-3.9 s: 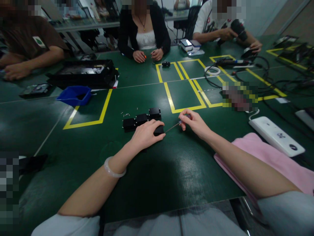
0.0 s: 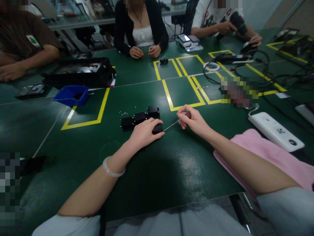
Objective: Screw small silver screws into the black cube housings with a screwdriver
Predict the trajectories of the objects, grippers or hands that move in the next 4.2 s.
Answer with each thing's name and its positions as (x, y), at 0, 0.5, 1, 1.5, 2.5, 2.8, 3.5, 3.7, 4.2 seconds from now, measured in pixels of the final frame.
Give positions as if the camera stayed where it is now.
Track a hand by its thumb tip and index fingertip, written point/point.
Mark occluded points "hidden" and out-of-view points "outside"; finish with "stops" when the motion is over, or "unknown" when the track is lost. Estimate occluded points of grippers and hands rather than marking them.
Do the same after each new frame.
right hand: (177, 115)/(179, 116) (176, 115)/(179, 117) (176, 115)/(179, 117) (176, 114)/(179, 116) (176, 115)/(179, 116) (176, 117)/(180, 114) (174, 122)/(181, 120) (175, 121)/(180, 119) (177, 115)/(179, 118)

